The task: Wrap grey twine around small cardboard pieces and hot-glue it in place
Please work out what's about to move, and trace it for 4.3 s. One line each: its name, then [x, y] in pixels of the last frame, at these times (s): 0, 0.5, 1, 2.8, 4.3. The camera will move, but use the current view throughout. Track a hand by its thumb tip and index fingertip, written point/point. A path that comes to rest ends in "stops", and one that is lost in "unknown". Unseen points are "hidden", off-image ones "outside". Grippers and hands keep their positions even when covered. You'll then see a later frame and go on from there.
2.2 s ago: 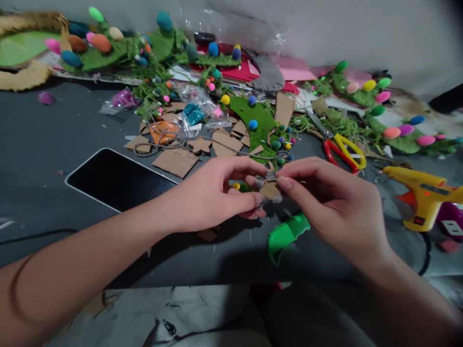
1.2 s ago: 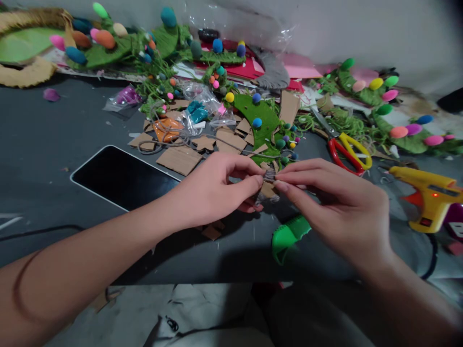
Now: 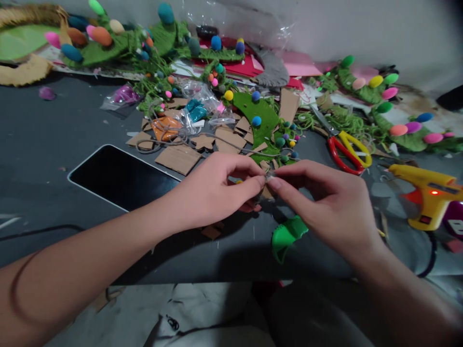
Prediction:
small twine-wrapped cardboard star: [266, 190] [267, 190] [271, 190] [276, 184] [273, 181]
grey twine strand: [268, 174] [268, 175] [276, 176] [296, 179] [282, 169]
yellow hot glue gun: [430, 190] [430, 190] [430, 190] hidden [370, 210]
left hand: [272, 181]/[269, 190] [272, 182]/[268, 192] [271, 181]/[271, 186] [272, 177]/[272, 166] [273, 175]/[273, 163]
right hand: [271, 183]/[273, 177] [270, 181]/[272, 186] [287, 170]/[281, 182] unknown

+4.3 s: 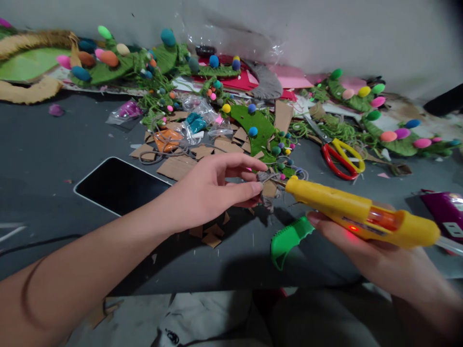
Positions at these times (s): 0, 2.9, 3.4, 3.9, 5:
small twine-wrapped cardboard star: [269, 190] [268, 181] [268, 183] [269, 198] [271, 201]
grey twine strand: [276, 178] [289, 183] [288, 184] [287, 184] [283, 193]
yellow hot glue gun: [358, 216] hidden hidden [440, 202] [440, 202]
left hand: [268, 185]/[268, 172] [265, 180]/[262, 166] [265, 186]/[262, 170] [265, 200]/[264, 185] [275, 190]/[271, 189]

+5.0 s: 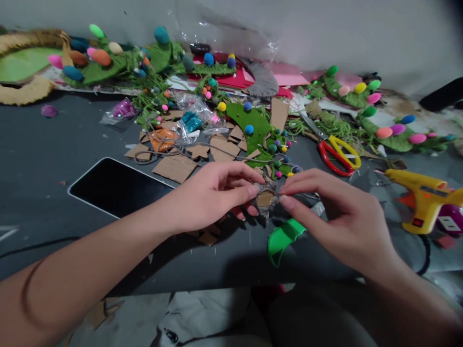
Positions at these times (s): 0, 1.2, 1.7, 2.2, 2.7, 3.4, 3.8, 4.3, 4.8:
small twine-wrapped cardboard star: [265, 199] [269, 207] [269, 208] [266, 199] [266, 197] [267, 202] [264, 199] [266, 198] [267, 197]
grey twine strand: [278, 190] [274, 189] [276, 189] [287, 189] [284, 189] [277, 192] [271, 190] [270, 186] [271, 184]
left hand: [269, 188]/[266, 187] [269, 196]/[273, 193] [269, 197]/[276, 194] [267, 189]/[264, 185] [266, 189]/[267, 183] [264, 193]/[263, 186] [267, 193]/[266, 189] stops
right hand: [285, 199]/[285, 199] [271, 187]/[275, 192] [281, 175]/[277, 193] [324, 159]/[321, 182] [297, 180]/[281, 170] [276, 196]/[268, 190] [278, 196]/[271, 194] [268, 190]/[276, 188] [273, 182]/[270, 186]

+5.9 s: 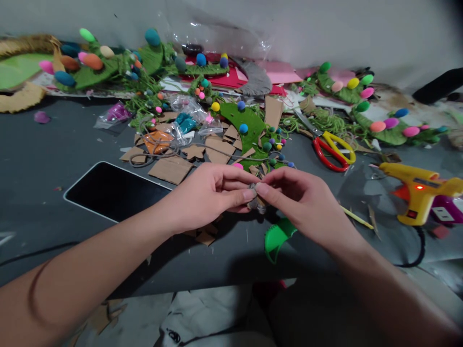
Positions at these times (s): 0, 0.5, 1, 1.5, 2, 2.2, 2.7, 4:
small twine-wrapped cardboard star: [259, 200] [258, 201] [260, 197] [262, 198] [264, 203] [266, 206] [265, 207] [259, 203]
grey twine strand: [256, 186] [256, 187] [284, 190] [286, 188] [283, 186] [281, 186] [278, 184] [254, 192]
left hand: [262, 194]/[266, 184] [264, 193]/[265, 186] [257, 185]/[261, 180] [264, 178]/[263, 184] [265, 185]/[267, 190] [270, 199]/[271, 194] [266, 211]/[263, 193] [261, 215]/[264, 191]
right hand: [254, 186]/[260, 190] [255, 189]/[260, 192] [336, 153]/[333, 182] [297, 167]/[292, 169] [261, 189]/[257, 189] [261, 186]/[261, 191] [281, 162]/[285, 182] [258, 187]/[254, 180]

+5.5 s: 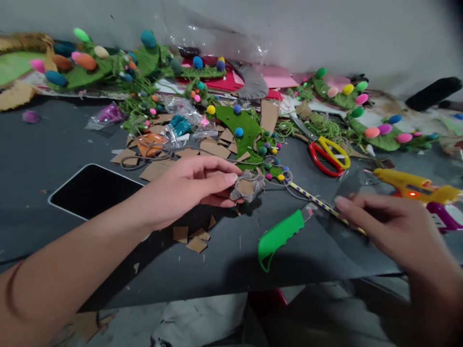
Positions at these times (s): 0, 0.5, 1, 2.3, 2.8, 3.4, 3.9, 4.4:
small twine-wrapped cardboard star: [247, 187] [243, 173] [244, 175] [240, 176] [239, 175] [239, 170] [235, 163] [228, 150]
grey twine strand: [273, 187] [269, 183] [266, 182] [254, 185] [254, 185] [255, 183] [255, 173] [252, 163]
yellow hot glue gun: [411, 190] hidden hidden [309, 200] [310, 201] [314, 203] [318, 200] [312, 208]
left hand: [242, 176]/[244, 174] [237, 165]/[237, 154] [238, 166]/[241, 159] [238, 166]/[240, 162] [238, 165]/[238, 160] [236, 162]/[236, 156] [229, 154]/[230, 148] [217, 142]/[221, 134]

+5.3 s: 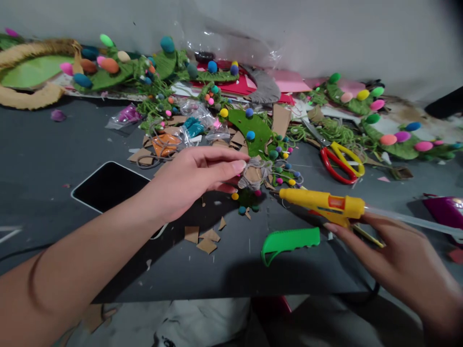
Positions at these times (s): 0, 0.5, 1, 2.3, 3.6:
small twine-wrapped cardboard star: [254, 174] [255, 178] [260, 191] [261, 205] [262, 209]
grey twine strand: [271, 180] [273, 182] [276, 185] [272, 195] [272, 198]
yellow hot glue gun: [326, 205] [336, 205] [355, 206] stops
left hand: [249, 164]/[251, 159] [250, 167]/[252, 163] [255, 182]/[260, 176] [257, 203]/[263, 194] [254, 213]/[269, 201]
right hand: [335, 227]/[339, 223] [346, 228]/[353, 214] [322, 249]/[312, 240] [282, 203]/[273, 196] [271, 201]/[280, 197]

